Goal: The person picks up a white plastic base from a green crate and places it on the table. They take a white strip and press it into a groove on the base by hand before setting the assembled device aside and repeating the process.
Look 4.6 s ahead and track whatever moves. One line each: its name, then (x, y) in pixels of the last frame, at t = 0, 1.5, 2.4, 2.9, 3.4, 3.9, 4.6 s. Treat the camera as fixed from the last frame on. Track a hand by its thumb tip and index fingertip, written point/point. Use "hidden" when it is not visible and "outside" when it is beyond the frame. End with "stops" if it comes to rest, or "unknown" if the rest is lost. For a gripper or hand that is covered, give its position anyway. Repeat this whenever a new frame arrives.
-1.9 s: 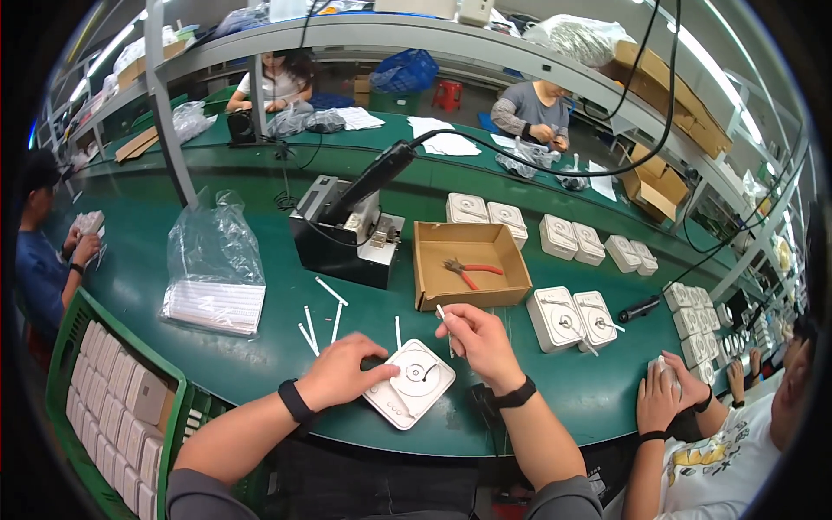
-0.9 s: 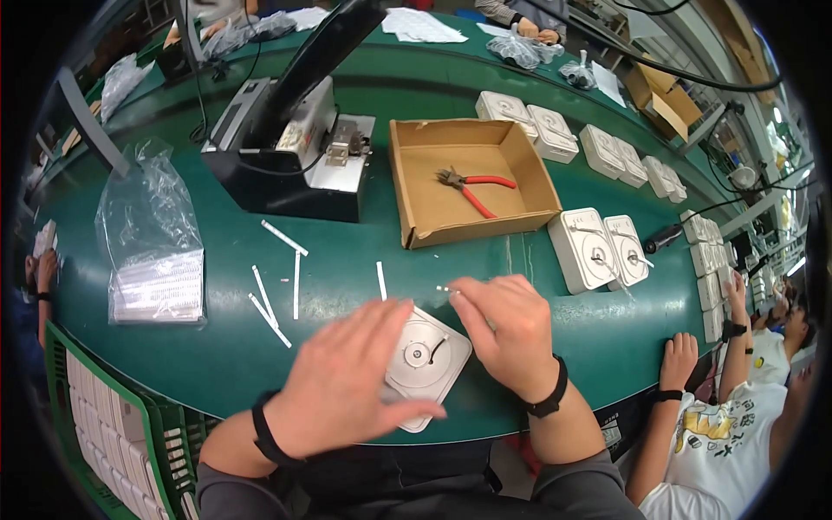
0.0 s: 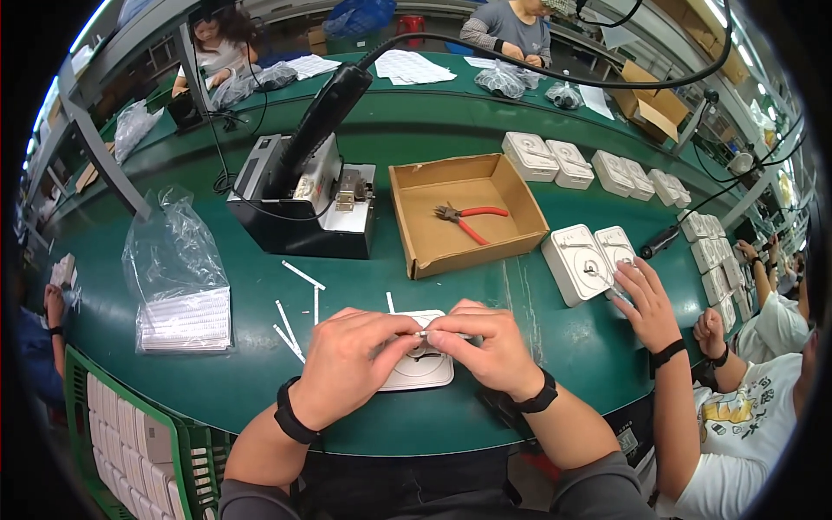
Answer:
white LED strip: (449, 335) (455, 339) (459, 317) (462, 334) (466, 341) (464, 349) (459, 349)
left hand: (415, 341)/(411, 329) (414, 341)/(418, 331) (412, 350)/(414, 333) (424, 354)/(428, 344) (427, 349)/(427, 341) (427, 354)/(427, 349) (428, 354)/(424, 351)
right hand: (434, 339)/(429, 329) (436, 342)/(424, 338) (444, 318)/(439, 316) (448, 337)/(444, 330) (452, 347)/(448, 340) (450, 355)/(447, 350) (445, 357)/(440, 352)

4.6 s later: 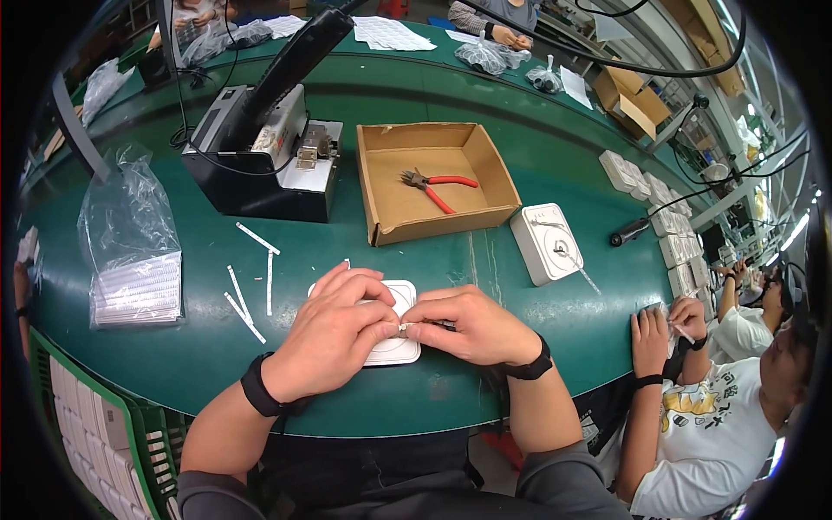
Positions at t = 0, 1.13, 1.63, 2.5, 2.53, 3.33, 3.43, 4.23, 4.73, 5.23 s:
white square plastic base: (368, 322) (369, 328) (373, 327) (364, 323) (363, 324) (352, 310) (355, 309) (499, 263) (540, 245) (540, 245)
white LED strip: (429, 325) (431, 340) (436, 341) (426, 328) (426, 330) (586, 281) stops
white LED strip: (347, 264) (347, 264) (347, 264) (347, 264) (347, 264) (347, 264) (347, 264) (347, 264) (397, 279) (396, 333)
left hand: (392, 329)/(388, 326) (394, 336)/(388, 333) (396, 335)/(391, 332) (388, 328)/(382, 324) (388, 328)/(383, 323) (339, 256)/(333, 260) (345, 259)/(338, 258) (349, 274)/(338, 274) (360, 280)/(346, 278) (374, 294)/(378, 291)
right hand: (410, 333)/(405, 327) (409, 341)/(403, 338) (409, 342)/(403, 336) (401, 334)/(398, 328) (400, 334)/(397, 328) (400, 378)/(424, 298) (374, 380)/(404, 299) (488, 300)/(522, 247) (397, 275)/(418, 264) (386, 292)/(382, 304)

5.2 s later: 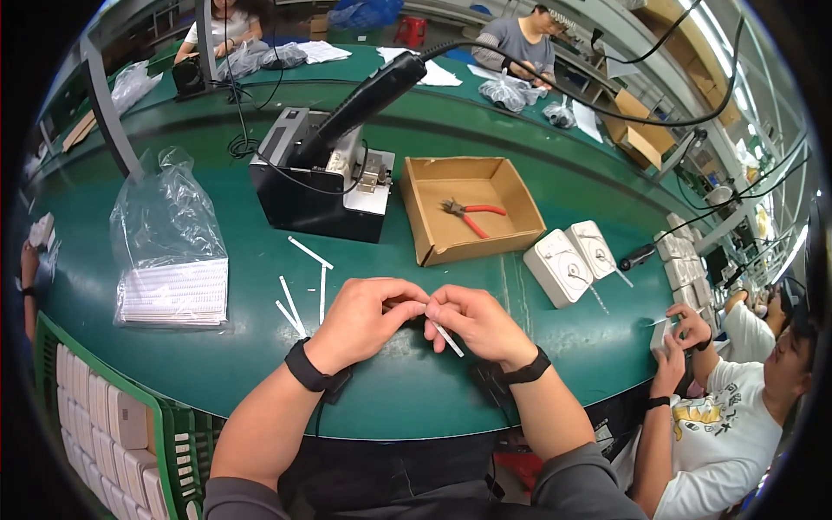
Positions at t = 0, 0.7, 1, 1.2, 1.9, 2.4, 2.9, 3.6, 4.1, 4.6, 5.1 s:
white square plastic base: (126, 421) (126, 421) (126, 421) (126, 421) (131, 415) (61, 383) (396, 332) (401, 341) (404, 345) (414, 345) (413, 340)
white LED strip: (446, 337) (465, 336) (455, 343) (453, 344) (451, 344) (439, 308) (488, 285) (461, 287) (443, 299) (435, 301) (455, 290)
left hand: (421, 306)/(422, 303) (423, 311)/(424, 291) (426, 290)/(416, 267) (319, 245)/(301, 227) (133, 415)/(114, 407) unknown
right hand: (430, 304)/(424, 316) (434, 311)/(427, 327) (441, 310)/(436, 320) (438, 305)/(437, 316) (433, 305)/(432, 315) (430, 299)/(424, 311) (473, 276)/(467, 291) (446, 299)/(440, 298) (440, 314)/(432, 303) (440, 313)/(431, 302) (452, 297)/(447, 289)

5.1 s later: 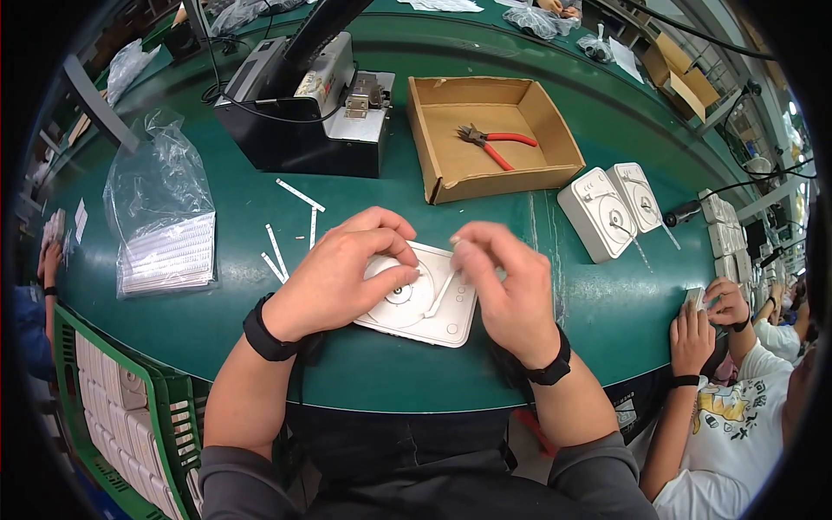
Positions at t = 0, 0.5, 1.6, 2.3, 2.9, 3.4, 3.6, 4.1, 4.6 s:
white square plastic base: (419, 295) (402, 306) (410, 318) (420, 333) (423, 337) (413, 311) (399, 303) (395, 303) (401, 299)
white LED strip: (456, 242) (461, 263) (461, 251) (464, 294) (456, 304) (442, 316) (447, 328) (444, 310) (441, 311)
left hand: (406, 274)/(403, 265) (408, 275)/(406, 262) (427, 303)/(430, 291) (432, 315)/(430, 308) (424, 322)/(430, 315) (413, 296)/(413, 295) (413, 314)/(411, 312) (408, 317)/(405, 314) (418, 319)/(416, 314)
right hand: (463, 246)/(458, 236) (469, 268)/(467, 268) (464, 261)/(465, 259) (468, 302)/(468, 293) (462, 307)/(460, 298) (448, 323)/(447, 312) (451, 336)/(448, 327) (450, 317)/(449, 309) (445, 316)/(449, 313)

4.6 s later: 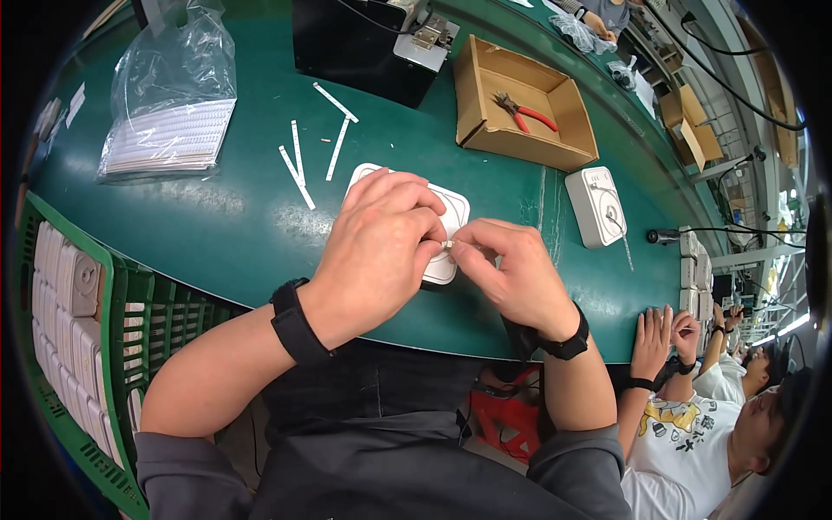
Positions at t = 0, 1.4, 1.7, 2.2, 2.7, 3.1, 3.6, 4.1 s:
white square plastic base: (413, 225) (404, 229) (405, 229) (405, 234) (404, 241) (407, 253) stops
white LED strip: (454, 243) (451, 249) (452, 248) (446, 254) (446, 268) (447, 281) (449, 290) (437, 287)
left hand: (429, 246)/(430, 239) (425, 251)/(424, 243) (425, 250)/(423, 244) (425, 258)/(421, 251) (424, 266)/(422, 255) (426, 266)/(422, 252) (422, 265)/(421, 256) (414, 265)/(419, 256)
right hand: (457, 249)/(458, 248) (452, 255)/(448, 251) (452, 255)/(448, 251) (451, 262)/(444, 255) (457, 273)/(452, 267) (461, 270)/(455, 270) (460, 272)/(454, 271) (452, 278)/(446, 274)

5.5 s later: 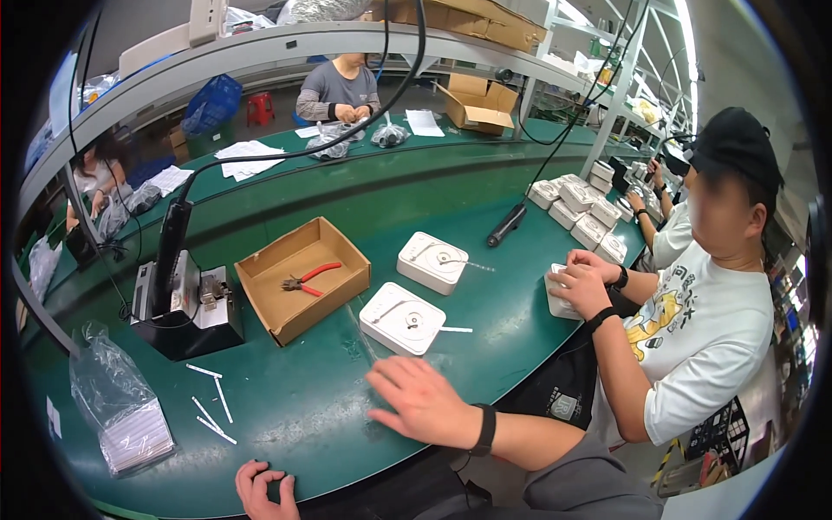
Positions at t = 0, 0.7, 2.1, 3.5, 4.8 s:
white LED strip: (224, 399) (224, 399) (238, 406) (304, 338) (313, 372)
right hand: (377, 404)/(375, 361) (351, 404)/(339, 386) (252, 397)/(236, 378) (334, 357)/(320, 350) (328, 382)/(321, 374)

